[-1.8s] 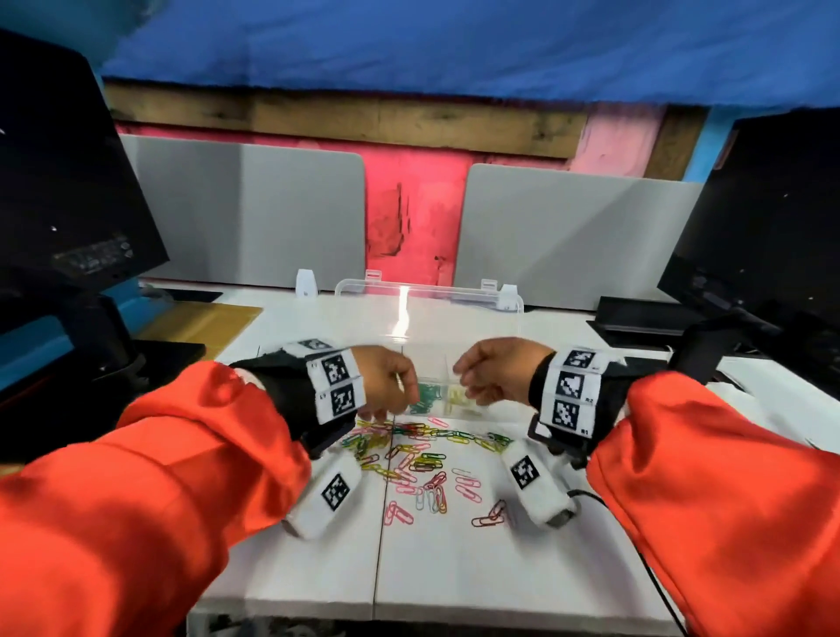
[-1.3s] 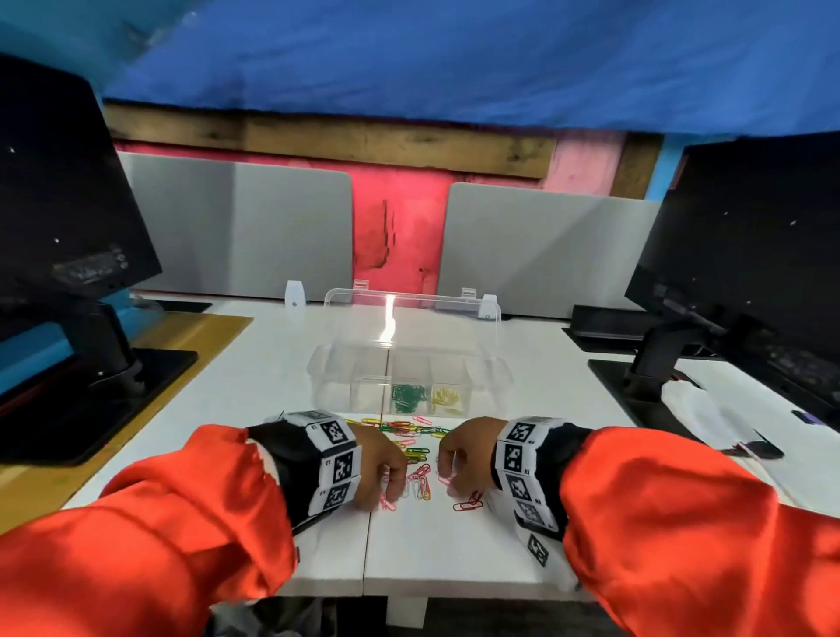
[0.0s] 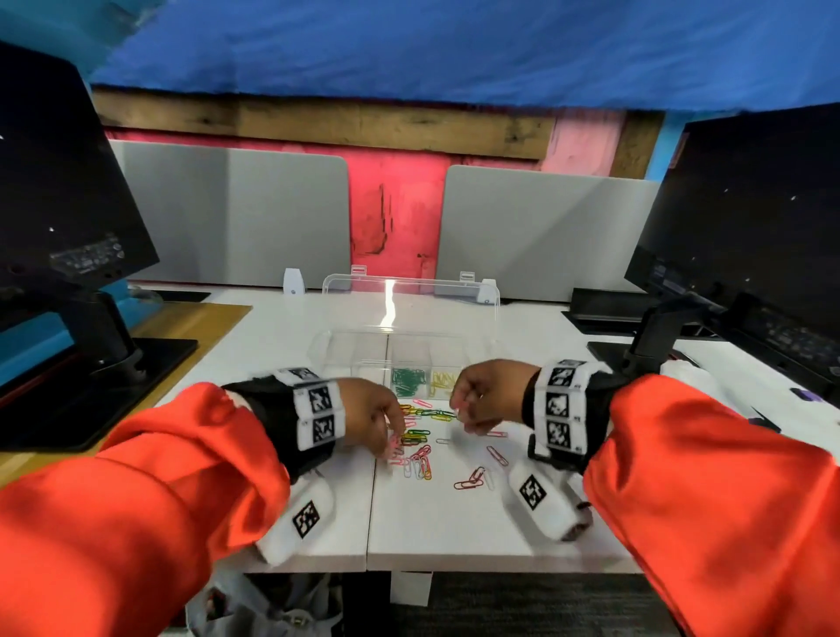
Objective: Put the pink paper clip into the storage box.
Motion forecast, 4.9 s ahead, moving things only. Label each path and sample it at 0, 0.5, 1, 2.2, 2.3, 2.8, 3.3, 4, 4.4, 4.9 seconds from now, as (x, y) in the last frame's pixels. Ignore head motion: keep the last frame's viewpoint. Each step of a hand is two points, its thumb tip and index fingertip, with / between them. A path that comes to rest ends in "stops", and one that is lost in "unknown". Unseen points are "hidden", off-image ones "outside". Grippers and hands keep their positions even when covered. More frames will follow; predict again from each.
bunch of pink paper clips: (395, 447) (365, 382) (336, 408) hidden hidden (351, 414) hidden hidden hidden (381, 413)
bunch of pink paper clips: (496, 456) (496, 456) hidden hidden hidden (498, 424) hidden hidden hidden (484, 437)
left hand: (386, 447)/(405, 438) (371, 379)/(389, 375) (358, 401)/(361, 406) (328, 468)/(321, 462) (332, 458)/(330, 462) (354, 411)/(363, 404) (387, 413)/(389, 418) (401, 461)/(408, 453) (404, 461)/(400, 452) (386, 411)/(389, 411)
right hand: (467, 417)/(457, 413) (490, 430)/(504, 428) (483, 455)/(497, 457) (489, 441)/(494, 438) (488, 437)/(495, 440) (485, 419)/(484, 424) (439, 447)/(427, 442) (437, 459)/(429, 455) (439, 467)/(443, 456) (477, 429)/(475, 426)

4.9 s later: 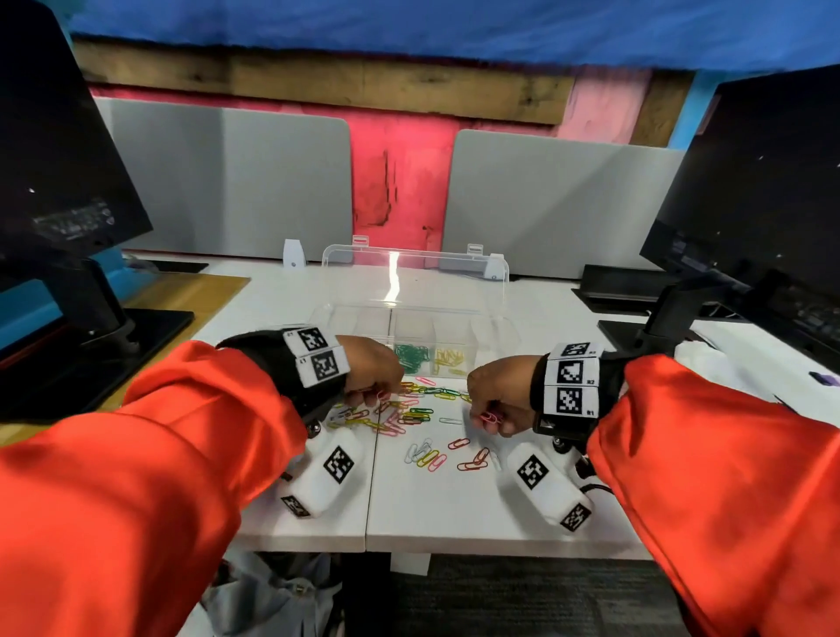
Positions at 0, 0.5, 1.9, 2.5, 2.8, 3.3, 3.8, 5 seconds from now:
bunch of pink paper clips: (382, 391) (373, 368) hidden (346, 355) (316, 346) (307, 363) (327, 381) (387, 289)
bunch of pink paper clips: (490, 418) hidden hidden (471, 410) (442, 399) (435, 398) (428, 396) (488, 279)
left hand: (387, 389)/(390, 389) (355, 367)/(389, 362) (385, 432)/(387, 432) (347, 351)/(351, 349) (319, 341)/(329, 335) (306, 355)/(323, 354) (320, 373)/(340, 371) (363, 304)/(401, 277)
right hand: (482, 409)/(480, 406) (449, 462)/(439, 453) (473, 425)/(477, 416) (458, 404)/(446, 415) (432, 390)/(416, 405) (397, 414)/(393, 410) (419, 395)/(416, 391) (504, 300)/(472, 277)

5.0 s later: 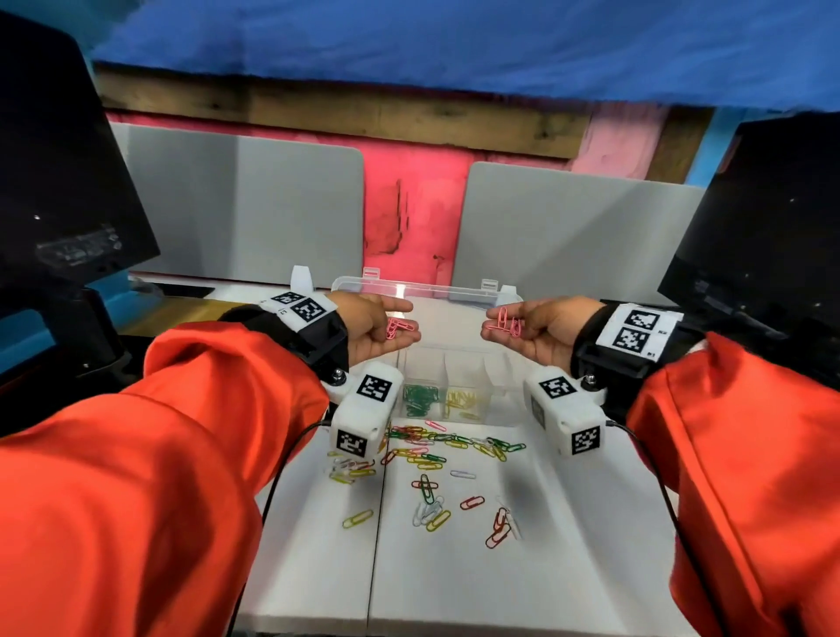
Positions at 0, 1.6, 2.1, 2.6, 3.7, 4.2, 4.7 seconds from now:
bunch of pink paper clips: (398, 326) (381, 389) stops
bunch of pink paper clips: (508, 323) (381, 389) stops
left hand: (372, 343)/(414, 315) (393, 499)/(380, 487) (465, 499)/(457, 483) (465, 482)/(455, 472) (413, 459)/(406, 452) (414, 478)/(411, 468) (413, 482)/(406, 472)
right hand: (522, 342)/(489, 318) (515, 498)/(503, 509) (501, 523)/(493, 518) (505, 539)/(512, 532) (479, 536)/(484, 523) (477, 513)/(486, 510) (490, 508)/(496, 503)

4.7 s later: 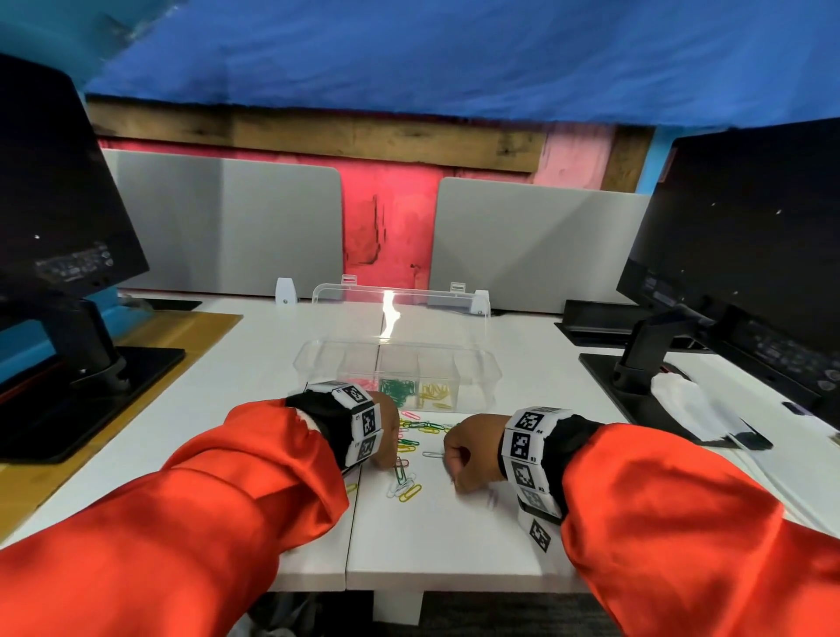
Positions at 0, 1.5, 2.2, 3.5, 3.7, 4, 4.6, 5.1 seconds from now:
left hand: (388, 464)/(383, 458) (339, 435)/(349, 430) (345, 457)/(345, 452) (320, 459)/(308, 445) (308, 455)/(317, 453) (328, 441)/(325, 434) (326, 449)/(330, 443) (326, 411)/(321, 412)
right hand: (457, 482)/(460, 475) (378, 440)/(364, 435) (378, 444)/(384, 437) (390, 420)/(387, 407) (391, 430)/(389, 412) (391, 425)/(398, 422) (419, 423)/(418, 426) (402, 408)/(416, 425)

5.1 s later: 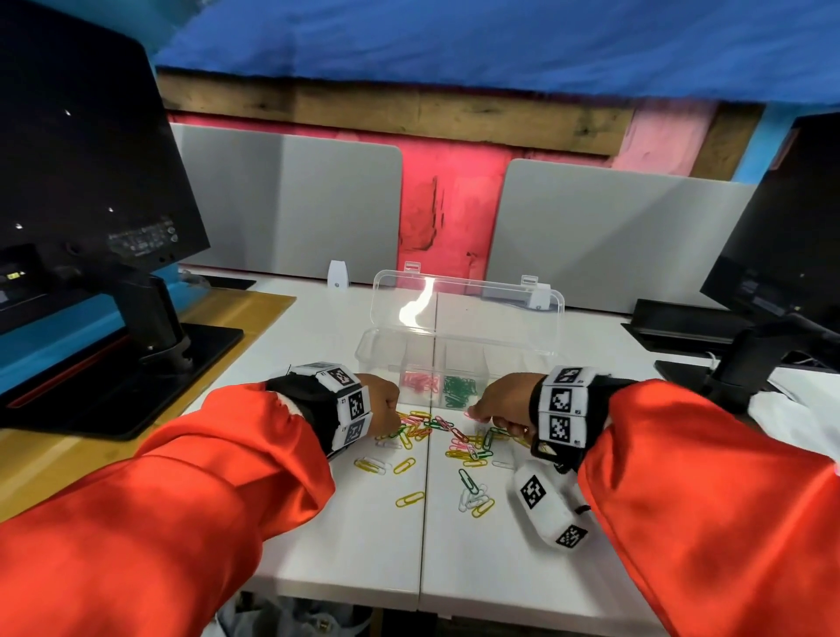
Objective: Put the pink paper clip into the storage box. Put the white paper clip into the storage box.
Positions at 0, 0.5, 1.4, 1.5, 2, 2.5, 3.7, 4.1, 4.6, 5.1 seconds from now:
bunch of red paper clips: hidden hidden (571, 399) (573, 400) hidden hidden (587, 365) (538, 397) stops
bunch of red paper clips: hidden hidden hidden hidden hidden hidden (520, 357) (534, 396) stops
left hand: (388, 407)/(386, 410) (383, 397)/(389, 404) (421, 408)/(420, 408) (423, 410)/(417, 408) (409, 430)/(406, 419) (409, 434)/(401, 419) (513, 351)/(544, 346) (536, 346)/(559, 336) (503, 400)/(512, 402) (475, 509)/(462, 481)
right hand: (471, 411)/(487, 431) (454, 446)/(479, 447) (565, 391)/(545, 402) (564, 391)/(548, 402) (565, 398)/(554, 411) (564, 414)/(549, 422) (630, 380)/(586, 359) (585, 349)/(553, 340) (601, 413)/(583, 408) (566, 534)/(539, 482)

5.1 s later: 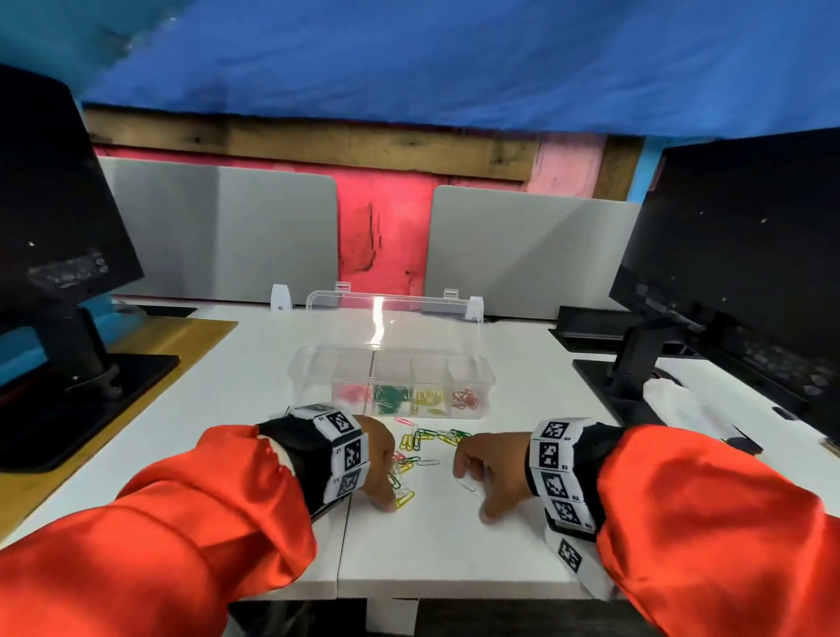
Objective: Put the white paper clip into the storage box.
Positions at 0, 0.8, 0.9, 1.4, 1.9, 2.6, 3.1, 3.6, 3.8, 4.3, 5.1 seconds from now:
white paper clips: hidden hidden hidden hidden (350, 390) hidden hidden (339, 415) (342, 417) hidden hidden
white paper clips: (470, 486) hidden hidden hidden (486, 418) hidden hidden (489, 421) (487, 420) (483, 418) (477, 414)
left hand: (395, 501)/(385, 478) (398, 490)/(391, 489) (397, 488)/(393, 489) (382, 423)/(403, 418) (346, 393)/(355, 386) (390, 495)/(369, 482) (377, 484)/(369, 483) (340, 410)/(352, 411) (338, 407)/(366, 406) (395, 456)/(405, 447) (386, 463)/(389, 465)
right hand: (478, 515)/(458, 473) (471, 481)/(460, 470) (471, 483)/(461, 468) (471, 474)/(468, 475) (481, 414)/(475, 410) (427, 468)/(431, 458) (455, 456)/(464, 454) (466, 418)/(462, 423) (451, 425)/(450, 416) (445, 448)/(453, 436) (475, 410)/(460, 408)

